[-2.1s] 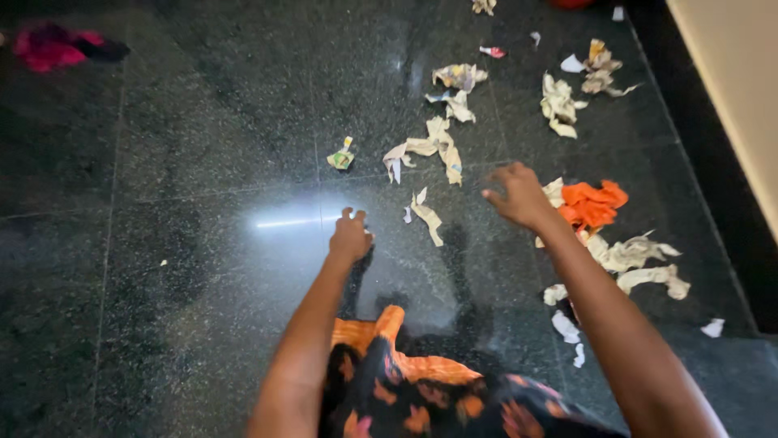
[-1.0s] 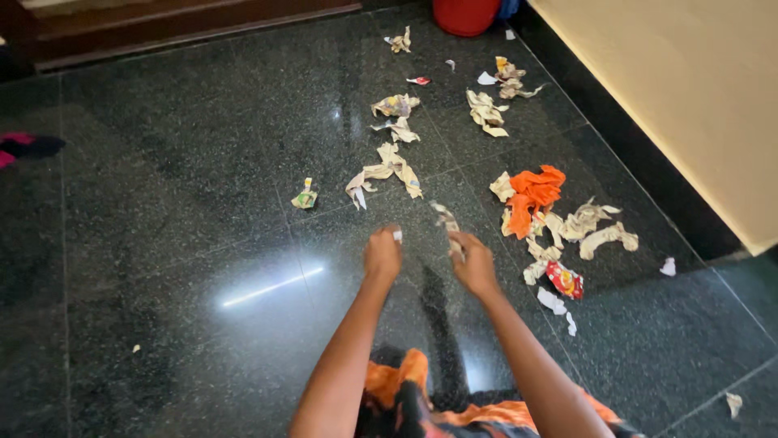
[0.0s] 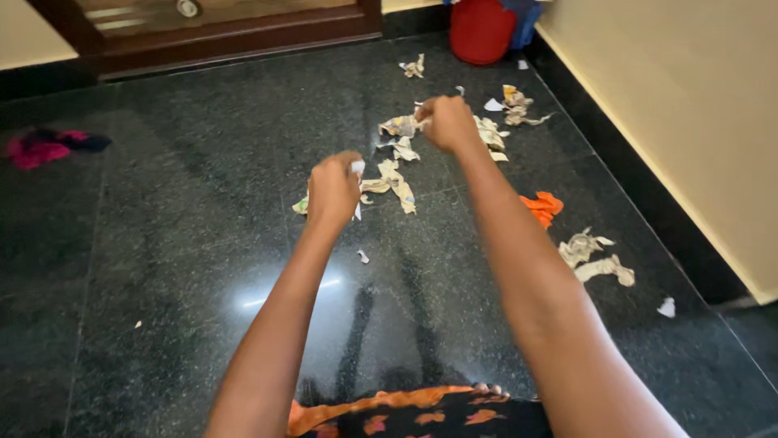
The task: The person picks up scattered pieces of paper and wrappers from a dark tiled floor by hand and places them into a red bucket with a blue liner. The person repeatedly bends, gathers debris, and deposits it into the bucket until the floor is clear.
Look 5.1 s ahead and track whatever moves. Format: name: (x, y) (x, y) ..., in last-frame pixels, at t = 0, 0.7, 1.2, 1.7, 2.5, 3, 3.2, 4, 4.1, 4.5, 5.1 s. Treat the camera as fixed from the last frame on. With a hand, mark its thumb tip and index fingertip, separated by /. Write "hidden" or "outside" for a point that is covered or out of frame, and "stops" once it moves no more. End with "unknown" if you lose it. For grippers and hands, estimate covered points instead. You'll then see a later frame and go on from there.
short newspaper strip: (422, 117) (393, 124) (443, 93) (575, 108) (559, 118) hidden hidden hidden hidden hidden hidden
small white paper scrap: (357, 168) (384, 130) (475, 124) (561, 119) hidden hidden hidden hidden hidden hidden hidden
long twisted newspaper piece: (390, 183) (390, 183) (390, 183) (390, 183) (390, 183) (390, 183) (390, 183) (390, 183) (390, 183) (393, 190) (412, 90)
left hand: (350, 174)/(355, 159) (380, 129)/(380, 123) (448, 81)/(449, 77) (503, 87)/(503, 82) (471, 101)/(470, 98) (498, 118)/(500, 113) (505, 120)/(507, 116) (389, 151)/(386, 145) (382, 168)/(378, 161) (366, 201)/(366, 193) (403, 57)/(397, 47)
right hand: (429, 123)/(420, 113) (399, 117)/(399, 115) (444, 82)/(436, 87) (572, 102)/(572, 101) (572, 115)/(574, 111) (544, 77)/(544, 88) (563, 39)/(566, 46) (457, 58)/(463, 58) (444, 63)/(451, 63) (425, 83)/(427, 83) (400, 40)/(400, 60)

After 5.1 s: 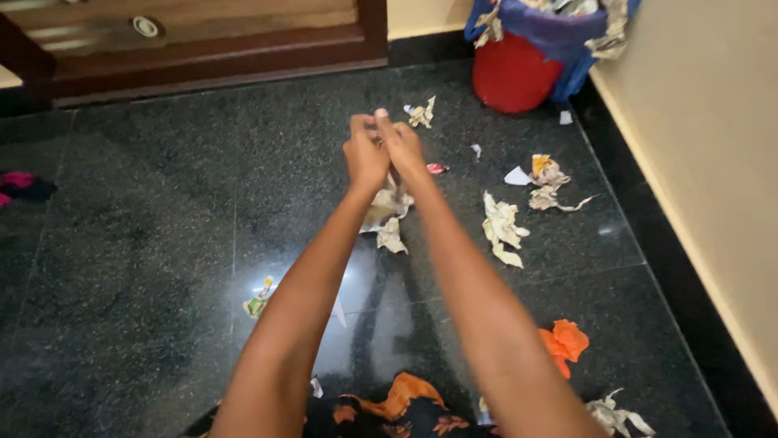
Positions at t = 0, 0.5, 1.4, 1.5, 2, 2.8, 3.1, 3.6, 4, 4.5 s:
long twisted newspaper piece: (387, 195) (443, 172) (412, 116) (415, 115) (455, 117) (483, 131) (470, 120) hidden hidden hidden
left hand: (383, 139)/(376, 125) (416, 135)/(399, 125) (381, 109)/(378, 100) (392, 122)/(391, 113) (432, 125)/(428, 119) (484, 137)/(487, 122) (462, 116)/(461, 112) (474, 109)/(475, 105) (487, 106)/(488, 101) (450, 126)/(449, 124)
right hand: (380, 117)/(382, 136) (450, 95)/(443, 94) (410, 103)/(416, 98) (413, 103)/(422, 96) (465, 96)/(460, 88) (507, 103)/(494, 111) (468, 104)/(468, 109) (529, 88)/(505, 120) outside (551, 19)/outside

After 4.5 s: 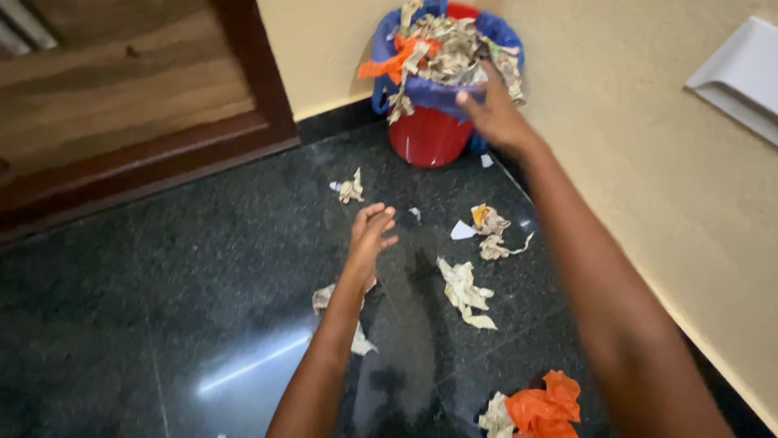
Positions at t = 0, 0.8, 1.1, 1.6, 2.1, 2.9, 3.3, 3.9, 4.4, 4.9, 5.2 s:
triangular white paper scrap: outside outside outside outside (322, 350) (365, 323) (386, 309) (483, 330) hidden hidden hidden
crumpled orange plastic bag: (545, 409) (545, 409) (545, 409) (545, 409) (545, 409) (545, 409) (545, 409) (545, 409) (545, 409) (522, 392) (481, 315)
red and yellow snack packet: hidden hidden hidden hidden hidden hidden hidden outside outside outside (558, 398)
crumpled newspaper piece: hidden hidden hidden hidden outside outside outside outside outside outside (605, 382)
flat beige paper piece: hidden hidden hidden hidden hidden hidden hidden hidden hidden outside (578, 390)
small beige paper wad: (496, 416) (496, 416) (496, 416) (496, 416) (496, 416) (496, 416) (496, 416) (496, 416) (489, 401) (482, 387) (452, 301)
left hand: (387, 215)/(383, 207) (258, 382)/(233, 375) outside outside (272, 416)/(280, 411) outside (260, 413)/(251, 404) (368, 323)/(376, 341) (527, 404)/(521, 392) outside (513, 394)/(505, 365)
right hand: (458, 97)/(482, 62) (313, 295)/(318, 251) (279, 378)/(261, 336) (336, 431)/(324, 431) (330, 347)/(324, 344) (364, 320)/(353, 319) (392, 304)/(382, 300) (495, 333)/(484, 326) (642, 415)/(642, 409) outside (599, 414)/(630, 391)

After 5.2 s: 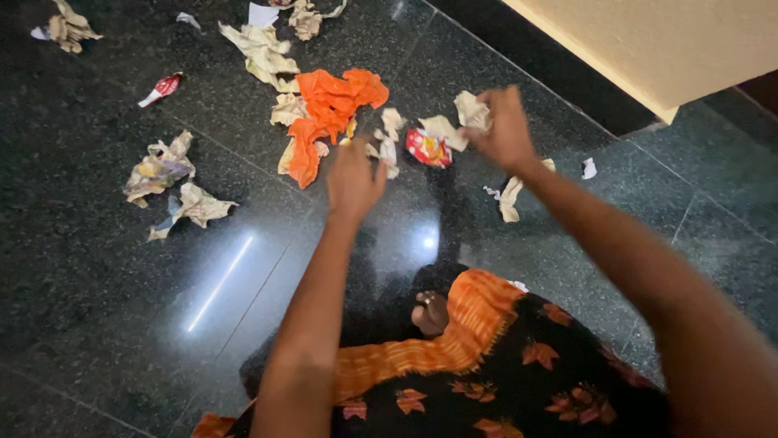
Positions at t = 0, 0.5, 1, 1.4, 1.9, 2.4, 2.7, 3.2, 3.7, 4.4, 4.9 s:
crumpled orange plastic bag: (328, 109) (333, 93) (333, 93) (333, 93) (333, 93) (333, 93) (333, 93) (333, 93) (333, 93) outside outside
red and yellow snack packet: (428, 147) (422, 140) (370, 133) (344, 43) stops
crumpled newspaper with yellow and purple print: (160, 168) (160, 168) (160, 168) (160, 168) (160, 168) (160, 168) (160, 168) (160, 168) (160, 168) (160, 168) (116, 113)
crumpled newspaper with blue tip: (193, 208) (193, 208) (193, 208) (193, 208) (193, 208) (193, 208) (193, 208) (193, 208) (193, 208) (193, 208) (139, 121)
cream crumpled paper: (263, 52) (263, 52) (263, 52) (263, 52) (263, 52) (263, 52) (263, 52) (263, 52) (263, 52) outside outside
crumpled newspaper piece: (470, 113) (479, 115) (404, 68) (375, 29) stops
curved newspaper strip: (512, 195) (512, 195) (419, 167) (348, 107) stops
flat beige paper piece: (445, 131) (445, 127) (391, 102) (393, 95) stops
small beige paper wad: (288, 109) (262, 114) stops
small white paper scrap: (588, 168) (588, 168) (596, 152) (602, 140) hidden hidden hidden hidden hidden hidden hidden
small beige paper scrap: (671, 269) (671, 269) (671, 269) (671, 269) (596, 207) (401, 128) stops
crumpled white paper scrap: (518, 287) (518, 287) (518, 287) (518, 287) (518, 287) (518, 287) (477, 267) (197, 32) stops
left hand: (388, 166)/(370, 145) (439, 238)/(433, 228) (387, 191)/(370, 174) (426, 213)/(426, 170) (311, 66)/(296, 47) (262, 43)/(251, 33) (223, 22)/outside (188, 41)/(181, 31) (266, 48)/(271, 41) (207, 185)/(194, 153) (132, 139)/(124, 112)
right hand: (464, 140)/(484, 104) (616, 154)/(644, 125) (407, 105)/(419, 84) (583, 148)/(604, 134) (567, 215)/(597, 209) (525, 272)/(557, 254) (462, 275)/(495, 255) (333, 30)/outside (360, 164)/(397, 118) outside outside

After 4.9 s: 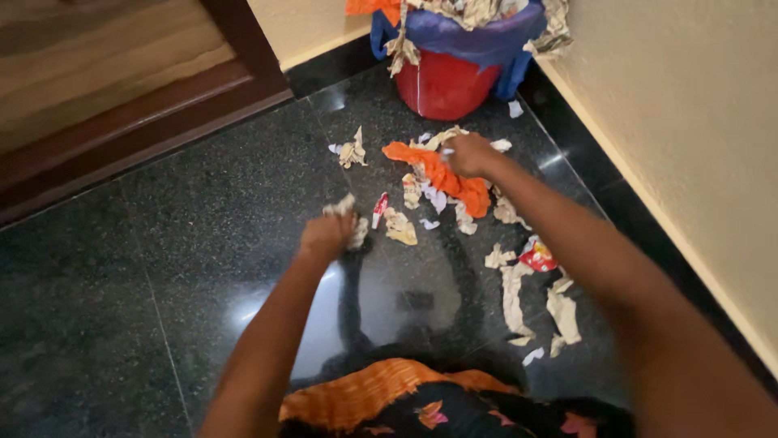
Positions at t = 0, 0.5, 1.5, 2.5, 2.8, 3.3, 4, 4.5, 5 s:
crumpled newspaper with yellow and purple print: (344, 213) hidden hidden (358, 200) stops
crumpled newspaper with blue tip: (356, 231) hidden hidden hidden hidden hidden (377, 206) stops
small crumpled newspaper piece: (350, 151) (350, 151) (350, 151) (350, 151) (350, 151) (350, 151) (358, 147) (364, 144) (380, 105)
small square white paper scrap: (515, 108) (515, 108) (515, 108) (515, 108) (515, 108) (515, 108) (515, 108) (501, 93) (480, 69)
long crumpled newspaper piece: (553, 30) (553, 30) outside outside outside outside (521, 3) stops
orange plastic scrap: (372, 6) (372, 6) outside outside outside outside outside stops
left hand: (340, 230)/(347, 209) outside/(431, 1) (405, 23)/outside (489, 21)/outside (451, 43)/(447, 14) (434, 32)/outside (374, 130)/(364, 111) (361, 154)/(359, 142) (391, 123)/(381, 119)
right hand: (448, 160)/(447, 154) (433, 23)/(415, 25) outside outside outside (465, 12)/(487, 8) (518, 127)/(529, 100) (509, 145)/(516, 117) (514, 150)/(509, 148)

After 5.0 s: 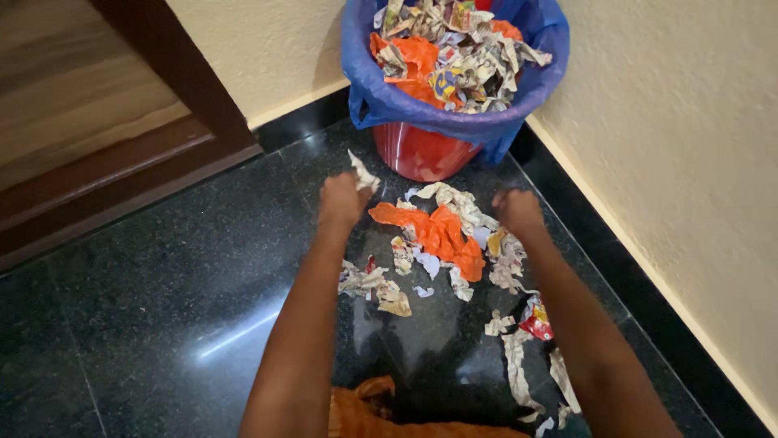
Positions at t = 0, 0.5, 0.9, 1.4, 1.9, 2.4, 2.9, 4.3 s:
crumpled newspaper with blue tip: (368, 282) (368, 282) (368, 282) (368, 282) (368, 282) (368, 282) (345, 274) (524, 9)
small crumpled newspaper piece: (362, 174) (446, 106) (466, 106) (555, 1) (529, 74) hidden hidden hidden
small square white paper scrap: (476, 148) (455, 133) hidden hidden hidden hidden hidden hidden
left hand: (374, 188)/(361, 182) (441, 111)/(437, 130) (462, 69)/(469, 59) (407, 53)/(407, 43) (338, 179)/(325, 177) (338, 232)/(336, 225) (336, 279)/(333, 270) (469, 112)/(456, 79)
right hand: (501, 206)/(495, 203) (450, 173)/(449, 128) (458, 128)/(471, 77) (537, 9)/outside (517, 71)/(507, 63) (399, 233)/(385, 219) (376, 280)/(381, 272) (484, 62)/(490, 75)

